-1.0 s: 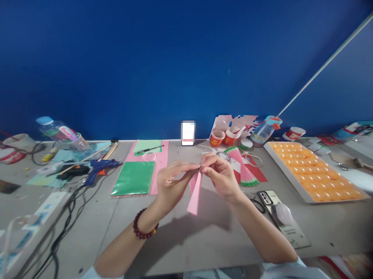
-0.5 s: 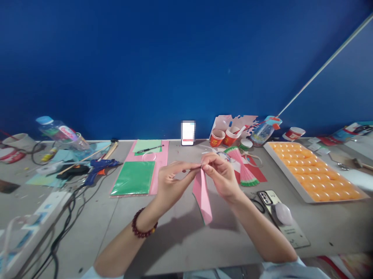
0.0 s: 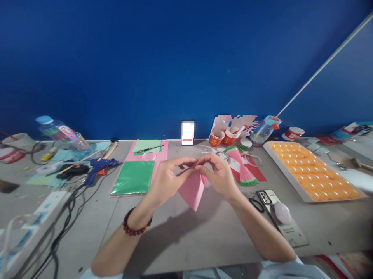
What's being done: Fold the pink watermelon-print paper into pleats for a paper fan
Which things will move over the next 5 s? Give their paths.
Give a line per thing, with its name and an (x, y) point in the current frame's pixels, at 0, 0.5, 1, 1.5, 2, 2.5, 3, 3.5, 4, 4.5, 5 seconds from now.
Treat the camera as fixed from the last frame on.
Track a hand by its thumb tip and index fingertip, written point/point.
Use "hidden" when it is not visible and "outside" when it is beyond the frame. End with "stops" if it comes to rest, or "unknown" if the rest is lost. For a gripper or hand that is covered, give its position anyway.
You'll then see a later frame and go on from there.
pink watermelon-print paper: (194, 188) (187, 182) (182, 166) (189, 158) (195, 160) (189, 184) (191, 183) (198, 184) (203, 190) (207, 194) (194, 184)
left hand: (196, 168)/(198, 162) (186, 163)/(186, 163) (154, 143)/(148, 142) (155, 143)/(148, 141) (168, 156)/(168, 153) (179, 158)/(199, 162) (204, 185)/(209, 161) (208, 193)/(207, 162) (213, 203)/(207, 165) (209, 206)/(208, 167) (189, 172)/(195, 154)
right hand: (197, 165)/(198, 164) (193, 170)/(192, 163) (211, 162)/(206, 154) (221, 149)/(216, 139) (222, 147)/(220, 139) (205, 164)/(208, 161) (213, 164)/(212, 165) (213, 165)/(211, 165) (213, 169)/(209, 167) (216, 174)/(209, 168) (210, 165)/(198, 154)

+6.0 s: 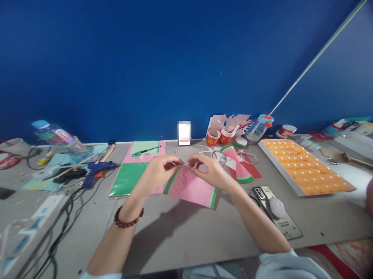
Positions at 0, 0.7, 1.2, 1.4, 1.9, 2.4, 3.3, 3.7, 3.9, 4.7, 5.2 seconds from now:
pink watermelon-print paper: (191, 186) (194, 199) (194, 203) (193, 201) (194, 195) (193, 194) (191, 200) (189, 208) (191, 229) (186, 232) (184, 234)
left hand: (182, 166)/(186, 165) (178, 181)/(176, 182) (177, 183)/(177, 184) (175, 182)/(175, 182) (174, 181)/(174, 181) (172, 180)/(173, 180) (173, 180)/(173, 180) (173, 182)/(173, 183) (179, 191)/(179, 192) (180, 188)/(179, 188) (178, 188)/(179, 184)
right hand: (194, 169)/(187, 162) (193, 183)/(192, 186) (185, 183)/(186, 186) (189, 184)/(186, 184) (209, 183)/(202, 183) (215, 184)/(212, 183) (207, 190)/(203, 191) (206, 198)/(208, 202) (193, 194)/(190, 196) (183, 190)/(183, 191) (182, 192)/(182, 190)

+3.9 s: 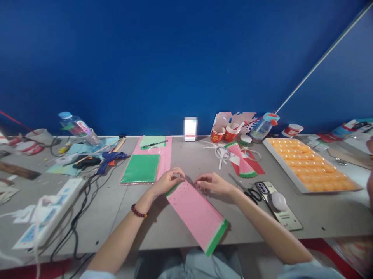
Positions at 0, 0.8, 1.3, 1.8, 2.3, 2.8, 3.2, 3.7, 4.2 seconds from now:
pink watermelon-print paper: (195, 213) (190, 216) (189, 217) (186, 179) (201, 157) (199, 159) (199, 157) (196, 157) (195, 155)
right hand: (198, 183)/(195, 185) (188, 179)/(188, 180) (187, 180)/(187, 180) (207, 162)/(209, 163) (225, 160)/(226, 161) (223, 162)/(224, 162) (223, 163)/(225, 161) (219, 165)/(221, 161) (218, 165)/(218, 164)

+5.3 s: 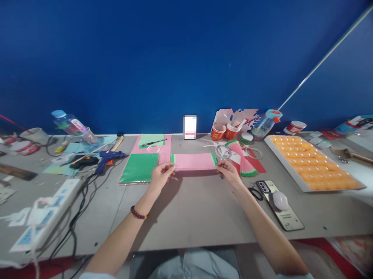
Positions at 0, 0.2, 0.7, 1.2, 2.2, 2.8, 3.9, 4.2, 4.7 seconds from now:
left hand: (175, 167)/(174, 166) (175, 172)/(177, 172) (180, 178)/(185, 178) (192, 175)/(194, 178) (192, 174)/(193, 176) (189, 175)/(191, 176) stops
right hand: (216, 167)/(218, 166) (216, 171)/(215, 170) (216, 174)/(213, 174) (216, 173)/(214, 174) (216, 172)/(215, 174) (214, 171)/(215, 173) (212, 178)/(207, 175) (211, 184)/(204, 175) (209, 186)/(201, 176)

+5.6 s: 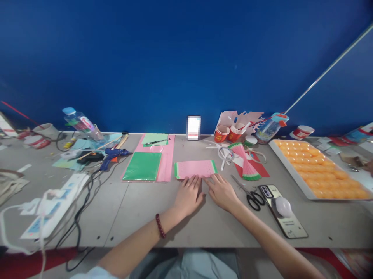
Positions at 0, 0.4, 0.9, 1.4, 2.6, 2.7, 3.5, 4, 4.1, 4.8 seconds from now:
left hand: (203, 193)/(202, 179) (200, 192)/(201, 180) (194, 193)/(192, 181) (194, 199)/(187, 182) (186, 192)/(187, 180) (185, 192)/(187, 180) (187, 191)/(190, 177) (187, 191)/(191, 179) (188, 191)/(192, 179) (192, 192)/(193, 178)
right hand: (211, 188)/(203, 177) (211, 188)/(203, 176) (209, 188)/(202, 176) (210, 188)/(202, 177) (211, 188)/(202, 176) (211, 188)/(203, 177) (211, 188)/(203, 177) (210, 188)/(202, 177) (209, 189)/(200, 177) (203, 192)/(199, 177)

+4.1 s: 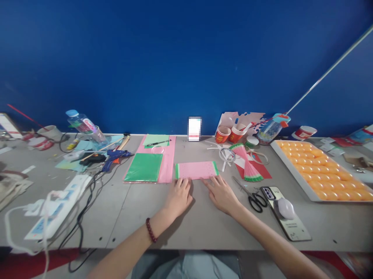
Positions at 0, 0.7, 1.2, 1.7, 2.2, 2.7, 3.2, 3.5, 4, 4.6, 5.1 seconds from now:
left hand: (189, 193)/(193, 180) (192, 193)/(194, 179) (196, 195)/(195, 179) (193, 195)/(195, 180) (185, 187)/(191, 179) (201, 190)/(205, 188) (183, 186)/(188, 184) (182, 182)/(185, 182) (178, 181)/(183, 180) (177, 180)/(179, 182) (181, 178)/(186, 177)
right hand: (210, 190)/(201, 178) (203, 193)/(200, 178) (201, 195)/(199, 179) (202, 193)/(199, 179) (203, 192)/(200, 180) (200, 207)/(196, 205) (218, 192)/(210, 189) (221, 181)/(214, 179) (220, 177)/(215, 179) (219, 178)/(215, 177) (194, 176)/(191, 175)

